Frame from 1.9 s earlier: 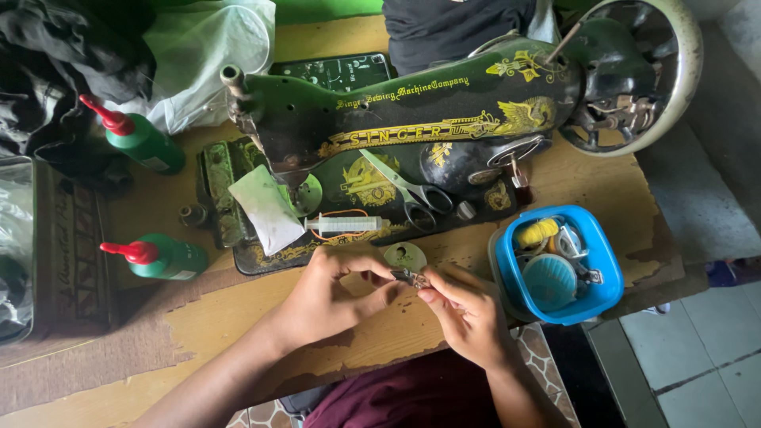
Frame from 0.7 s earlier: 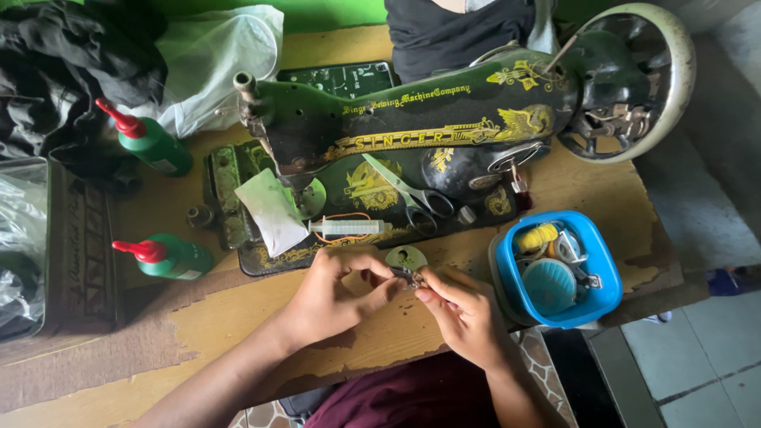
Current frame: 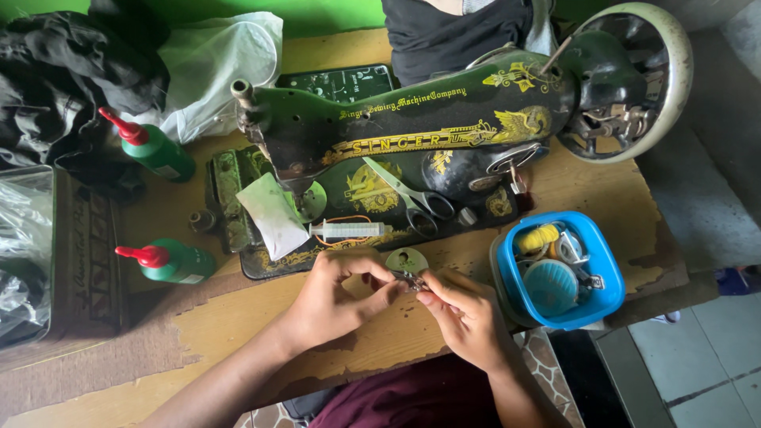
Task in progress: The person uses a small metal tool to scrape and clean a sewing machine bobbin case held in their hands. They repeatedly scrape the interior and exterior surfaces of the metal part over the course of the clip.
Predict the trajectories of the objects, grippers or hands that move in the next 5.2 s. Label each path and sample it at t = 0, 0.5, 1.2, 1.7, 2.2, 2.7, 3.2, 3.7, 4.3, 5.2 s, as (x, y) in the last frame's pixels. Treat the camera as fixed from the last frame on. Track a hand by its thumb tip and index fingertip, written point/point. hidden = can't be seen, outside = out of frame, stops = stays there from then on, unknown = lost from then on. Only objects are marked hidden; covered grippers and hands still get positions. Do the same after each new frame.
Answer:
small metal sewing machine part: (402, 277) (406, 272) (409, 276) (404, 258) (392, 246) (382, 247) (411, 270) (411, 274) (404, 278) (410, 281)
small metal thread snips: (428, 289) (435, 286) (441, 282) (435, 284) (444, 287) (446, 290) (456, 283) (453, 288) (444, 298) (453, 288)
left hand: (397, 290)/(398, 284) (400, 286)/(408, 267) (399, 307)/(419, 275) (392, 277)/(409, 252) (372, 248)/(385, 240) (374, 249)/(387, 244) (395, 281)/(407, 267) (395, 290)/(413, 263) (405, 298)/(417, 271) (402, 284)/(402, 264)
right hand: (425, 301)/(423, 277) (426, 294)/(430, 262) (431, 292)/(439, 263) (425, 301)/(434, 274) (437, 298)/(441, 276) (441, 298)/(444, 277) (451, 289)/(453, 271) (447, 292)/(451, 273) (437, 300)/(440, 282) (454, 297)/(456, 277)

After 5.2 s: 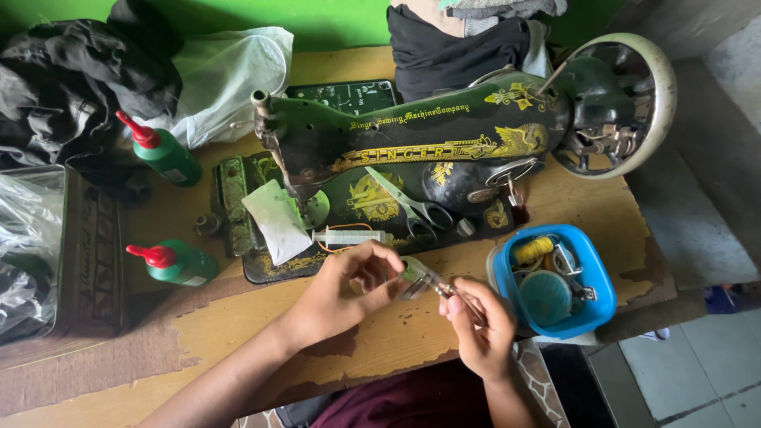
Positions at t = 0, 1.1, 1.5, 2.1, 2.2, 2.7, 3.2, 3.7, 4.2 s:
small metal sewing machine part: (411, 287) (413, 276) (412, 273) (408, 259) (407, 259) (426, 277) (427, 276) (428, 277) (412, 285)
small metal thread snips: (452, 295) (437, 304) (439, 300) (445, 291) (449, 288) (454, 296) (454, 297) (449, 301) (449, 307)
left hand: (403, 289)/(404, 270) (395, 295)/(404, 281) (397, 295)/(407, 284) (395, 283)/(400, 275) (395, 282)/(401, 273) (405, 301)/(414, 290) stops
right hand: (452, 304)/(454, 284) (439, 308)/(433, 287) (439, 304)/(435, 281) (443, 295)/(441, 276) (446, 294)/(443, 280) (448, 298)/(448, 283) (444, 299)/(446, 283) (441, 307)/(443, 284) (439, 304)/(440, 288)

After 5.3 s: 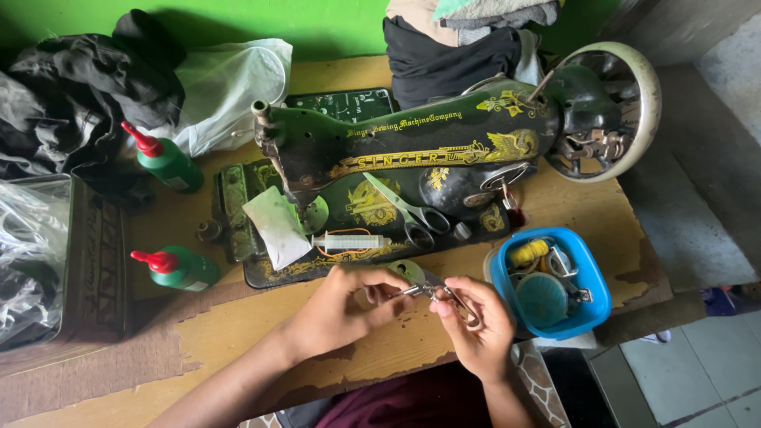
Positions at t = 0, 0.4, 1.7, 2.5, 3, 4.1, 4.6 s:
small metal sewing machine part: (410, 290) (414, 284) (416, 284) (398, 266) (391, 267) (394, 284) (394, 282)
left hand: (403, 306)/(415, 289) (400, 297)/(407, 282) (400, 303)/(409, 289) (389, 276)/(394, 265) (388, 275)/(392, 269) (397, 292)/(405, 279) (400, 294)/(408, 277)

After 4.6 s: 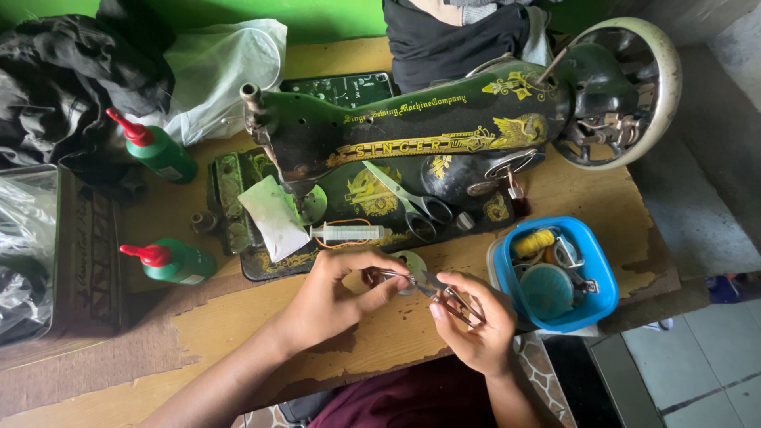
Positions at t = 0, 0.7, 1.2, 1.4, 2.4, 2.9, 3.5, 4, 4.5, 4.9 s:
left hand: (402, 288)/(410, 270) (399, 287)/(409, 272) (401, 286)/(414, 268) (400, 287)/(415, 268) (404, 298)/(417, 279) (408, 303)/(418, 283) (396, 275)/(400, 261) (390, 273)/(401, 259) (400, 282)/(409, 273) (397, 282)/(406, 272)
right hand: (437, 306)/(446, 275) (435, 303)/(444, 272) (437, 298)/(447, 267) (436, 297)/(447, 267) (428, 307)/(432, 285) (425, 306)/(424, 293) (427, 303)/(426, 291) (433, 295)/(430, 276) (419, 304)/(421, 278) (418, 304)/(422, 279)

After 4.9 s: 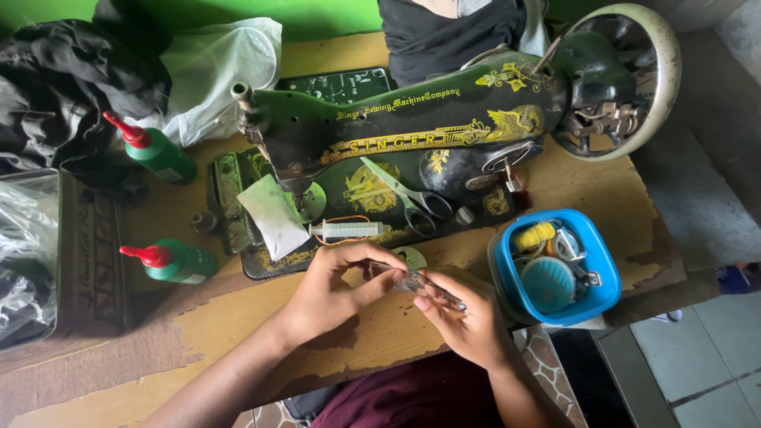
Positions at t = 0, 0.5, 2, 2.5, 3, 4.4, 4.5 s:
small metal sewing machine part: (391, 270) (383, 261) (402, 256) (395, 258) (394, 257) (371, 252) (369, 249)
left hand: (396, 278)/(405, 267) (391, 273)/(398, 258) (388, 269)/(404, 253) (389, 270)/(400, 256) (392, 267)/(393, 259) (382, 260)/(379, 252) (383, 258)/(380, 246)
right hand: (419, 299)/(422, 274) (424, 298)/(426, 270) (437, 291)/(439, 267) (435, 294)/(433, 276) (437, 295)/(436, 276) (430, 293)/(434, 267) (430, 293)/(433, 268)

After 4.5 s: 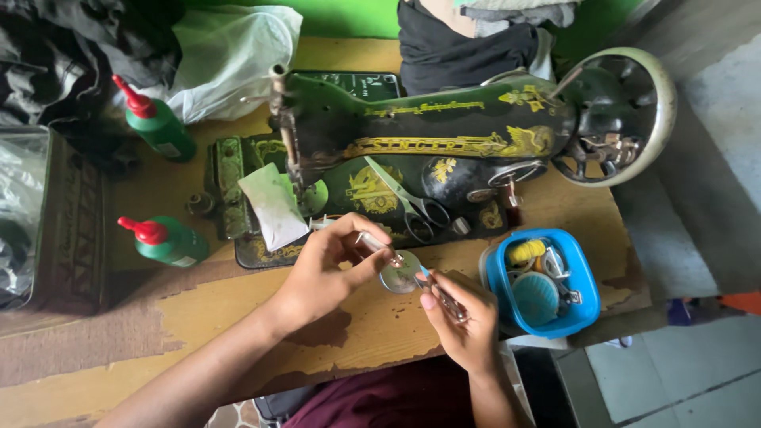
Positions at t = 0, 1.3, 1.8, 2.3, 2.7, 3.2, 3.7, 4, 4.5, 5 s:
small metal sewing machine part: (375, 246) (408, 262) (417, 274) (419, 276) (420, 279) (429, 276) (422, 286) (421, 293) (407, 271) (410, 262)
small metal thread snips: (442, 296) (448, 289) (453, 290) (459, 292) (460, 291) (453, 292) (443, 299) (439, 298) (439, 300) (443, 294)
left hand: (388, 256)/(386, 244) (398, 283)/(416, 244) (405, 300)/(418, 244) (402, 302)/(423, 248) (401, 305)/(416, 272) (412, 300)/(428, 275) (404, 297)/(425, 275) (408, 302)/(420, 287) (399, 285)/(409, 267) (401, 275)/(408, 258)
right hand: (426, 294)/(430, 271) (432, 290)/(436, 269) (436, 290)/(443, 270) (437, 288)/(445, 271) (437, 289)/(447, 273) (430, 293)/(441, 274) (421, 304)/(439, 279) (417, 311)/(438, 280) (416, 310)/(435, 281) (425, 299)/(442, 275)

